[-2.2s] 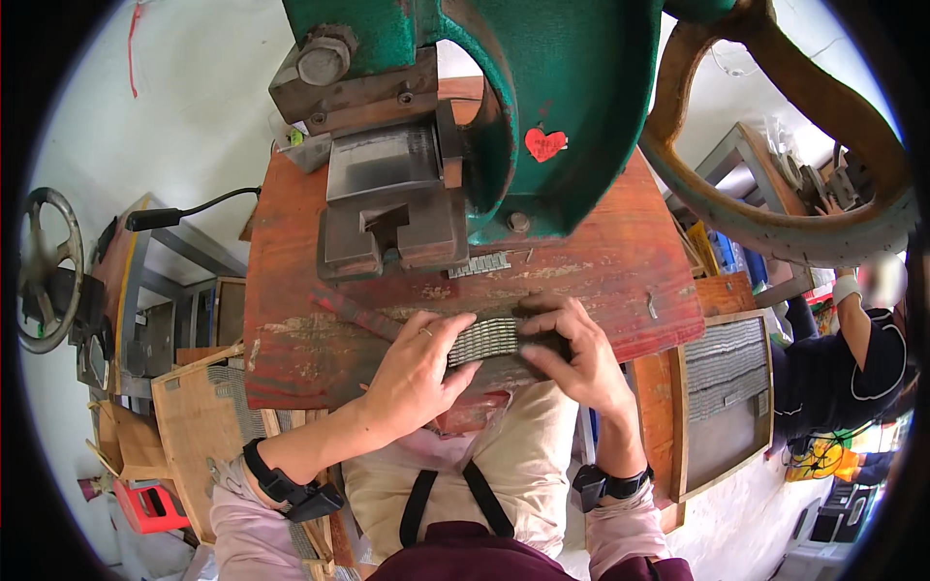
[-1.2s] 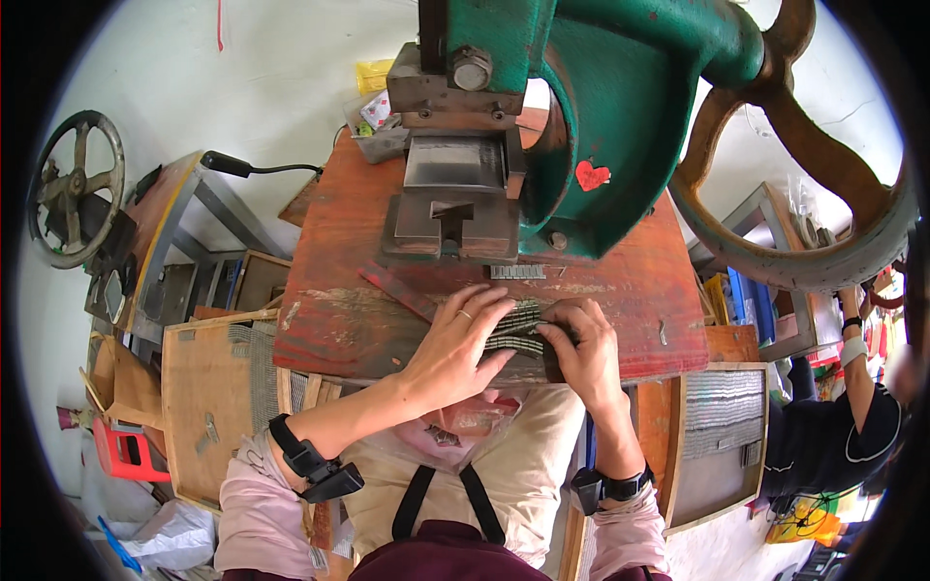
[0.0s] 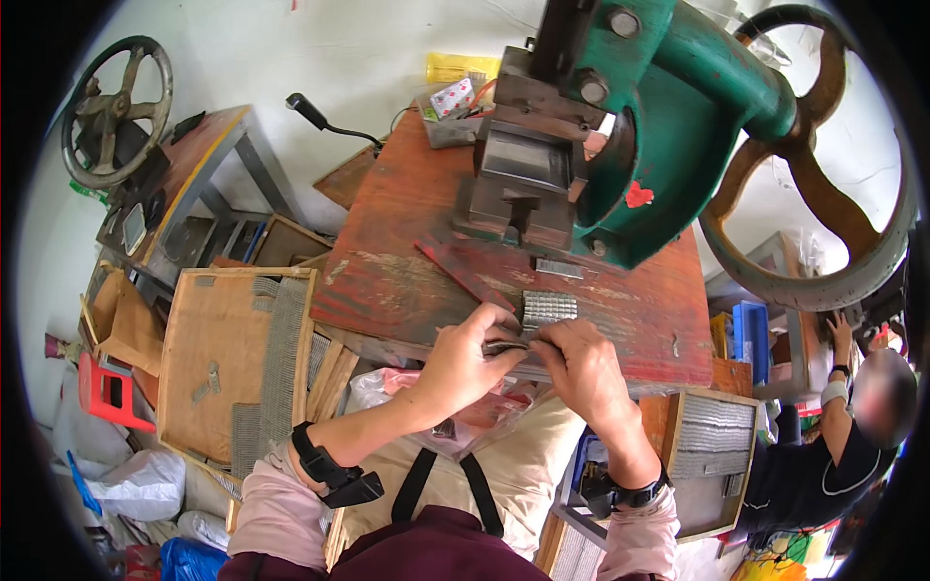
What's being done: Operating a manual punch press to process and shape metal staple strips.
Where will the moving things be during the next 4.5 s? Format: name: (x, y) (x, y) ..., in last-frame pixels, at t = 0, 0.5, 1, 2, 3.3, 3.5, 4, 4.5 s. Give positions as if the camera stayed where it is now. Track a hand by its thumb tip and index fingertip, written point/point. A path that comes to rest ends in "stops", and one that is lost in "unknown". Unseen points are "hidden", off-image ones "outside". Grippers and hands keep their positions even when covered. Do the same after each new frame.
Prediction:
small bunch of metal strips: (507, 346) (482, 392) (409, 414) hidden (395, 415) (398, 420) (398, 426) (385, 432)
left hand: (520, 355)/(510, 325) (485, 402)/(476, 372) (406, 426)/(394, 404) (407, 433)/(398, 407) (394, 420)/(396, 409) (395, 426)/(398, 415) (395, 432)/(400, 418) (399, 437)/(400, 424)
right hand: (541, 346)/(544, 337) (505, 398)/(497, 389) (427, 414)/(426, 406) (426, 408)/(429, 417) (426, 423)/(429, 420) (426, 428)/(426, 424) (424, 440)/(426, 432) (412, 442)/(411, 431)

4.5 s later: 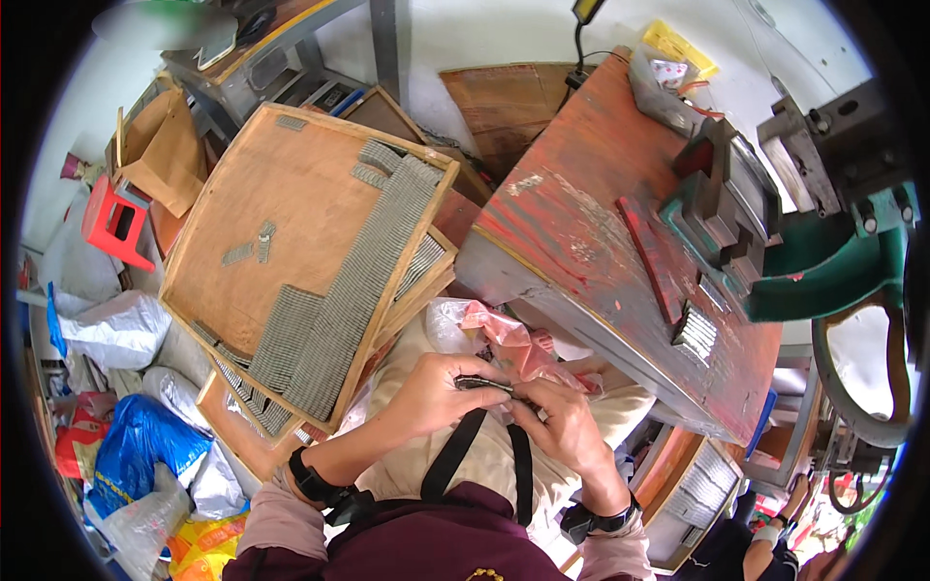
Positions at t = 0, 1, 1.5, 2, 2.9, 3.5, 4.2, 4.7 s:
stack of silver metal strips: (696, 333) (696, 333) (696, 333) (696, 333) (706, 344) (756, 183) (743, 176) (760, 177)
small bunch of metal strips: (485, 385) (537, 399) (583, 387) (689, 369) hidden hidden hidden hidden
flat red bar: (648, 260) (648, 260) (648, 260) (648, 260) (648, 260) (648, 260) (720, 185) (717, 184)
left hand: (502, 398)/(506, 382) (545, 407)/(548, 393) (589, 390)/(581, 355) (669, 368)/(690, 340) (669, 350)/(705, 314) (730, 171)/(751, 96) (697, 186)/(693, 157) (716, 180)/(707, 135)
right hand: (514, 407)/(516, 394) (559, 394)/(573, 388) (597, 409)/(607, 392) (685, 377)/(695, 374) (684, 363)/(717, 320) (740, 196)/(780, 189) (739, 188)/(771, 182) (735, 186)/(759, 183)

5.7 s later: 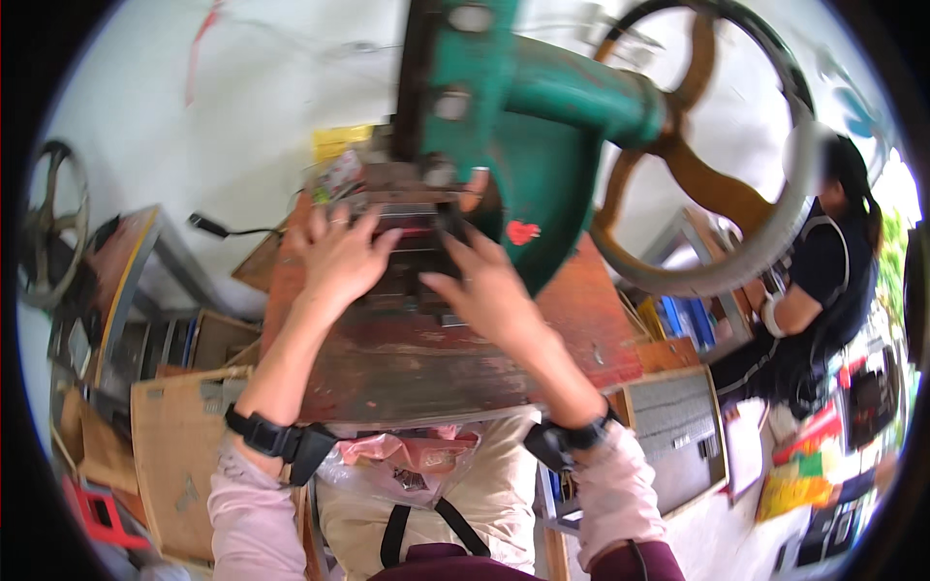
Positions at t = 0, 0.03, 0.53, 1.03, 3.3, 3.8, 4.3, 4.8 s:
stack of silver metal strips: (403, 214) (403, 214) (403, 214) hidden (360, 332) (378, 479) hidden hidden
flat red bar: (407, 227) (404, 231) (386, 232) (380, 231) (369, 361) stops
large press handwheel with brown spokes: (695, 142) (695, 142) (691, 135) (693, 139) hidden (673, 184) stops
left hand: (393, 236)/(371, 207) (394, 235)/(372, 206) (400, 234)/(317, 210) (402, 235)/(311, 225) (344, 282)/(384, 300) (368, 453)/(386, 457) (392, 504)/(407, 500) outside
right hand: (434, 273)/(457, 227) (454, 284)/(470, 241) (753, 39)/(769, 62) (727, 242)/(745, 235) unknown

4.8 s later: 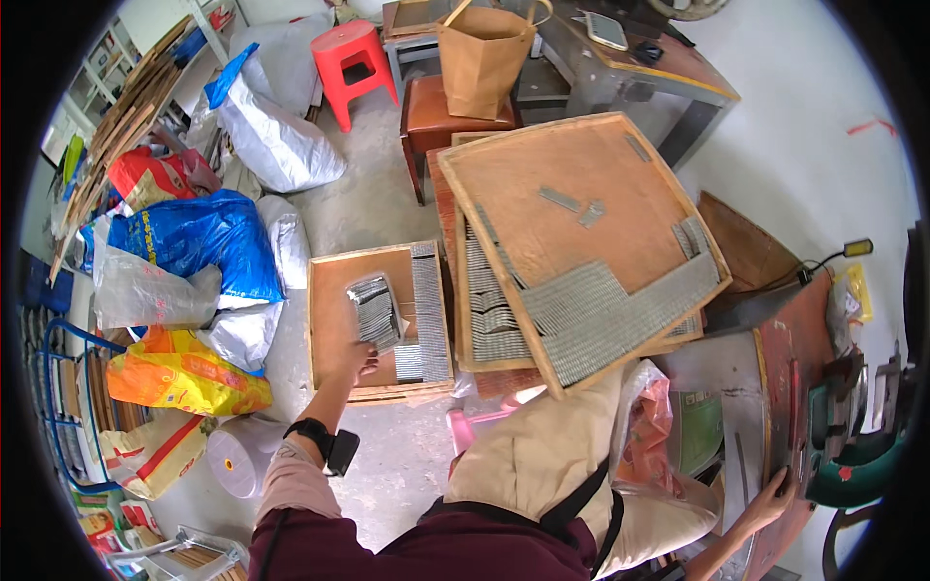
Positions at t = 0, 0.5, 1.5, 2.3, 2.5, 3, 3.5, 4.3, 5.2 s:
clear plastic container of metal strips: (375, 312) (380, 321) (383, 317) (357, 341) (336, 356) (558, 388) (767, 525) (784, 543) (784, 543)
left hand: (375, 347)/(378, 347) (360, 328)/(353, 336) (359, 327)/(371, 320) (328, 360)/(337, 348) (304, 370)/(317, 354) (458, 350)/(492, 320) (793, 497)/(779, 507) (794, 410)/(792, 397) (511, 141)/(493, 112)
right hand: (780, 467)/(785, 470) (547, 440)/(545, 426) (544, 433)/(544, 421) (553, 441)/(558, 425) (545, 445)/(548, 430) (657, 414)/(647, 367) (768, 556)/(771, 542) outside (605, 370)/(576, 365)

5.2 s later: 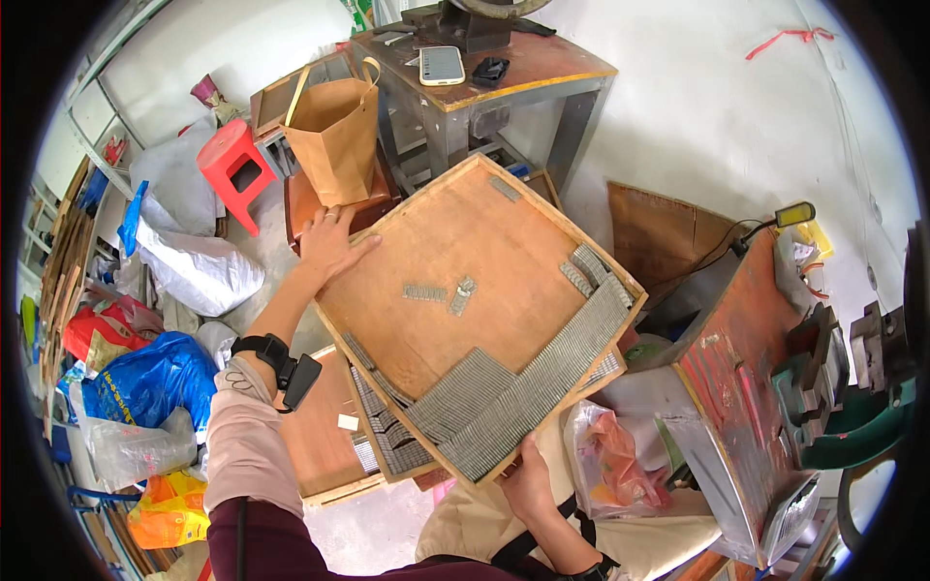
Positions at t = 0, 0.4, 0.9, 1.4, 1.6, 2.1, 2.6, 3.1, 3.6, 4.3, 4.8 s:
wooden tray partly filled with metal strips: (472, 317) (478, 312) (454, 317) (338, 402) (279, 443) (303, 457) (336, 432) (339, 428) (320, 440) stops
clear and pink plastic bag: (616, 460) (616, 460) (616, 460) (616, 460) (616, 460) (616, 460) (616, 460) (616, 460) (616, 460) (612, 456) (586, 447)
left hand: (373, 235)/(349, 208) (425, 205)/(411, 205) (398, 195)/(393, 216) (228, 332)/(244, 334) (183, 408)/(197, 405) (228, 451)/(239, 453) (268, 417)/(276, 426) (272, 415)/(266, 418) (304, 304)/(303, 294) (595, 431)/(568, 407) (564, 447)/(555, 444)
right hand: (528, 436)/(504, 433) (530, 435)/(506, 435) (538, 440)/(517, 434) (477, 466)/(463, 458) (392, 488)/(400, 482) (372, 478)/(383, 481) (407, 453)/(412, 458) (362, 476)/(377, 475) (472, 489)/(472, 468) (613, 499)/(655, 486) (609, 486)/(636, 470)

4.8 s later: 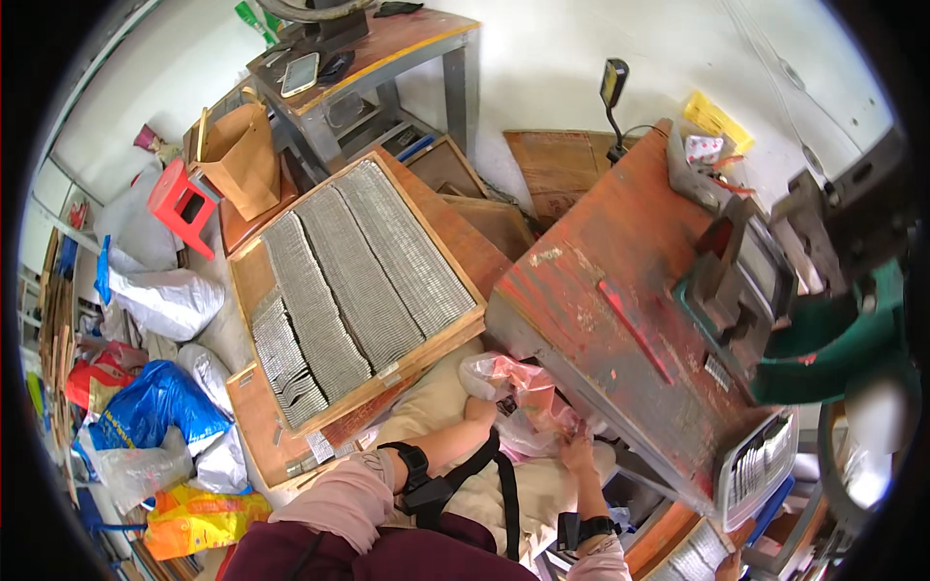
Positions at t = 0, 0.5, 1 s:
clear and pink plastic bag: (523, 399) (514, 441) (510, 438)
left hand: (496, 401)/(490, 399) (473, 446)/(466, 443) (447, 435)/(443, 427)
right hand: (554, 438)/(584, 419) (534, 485)/(552, 478) (527, 516)/(537, 513)

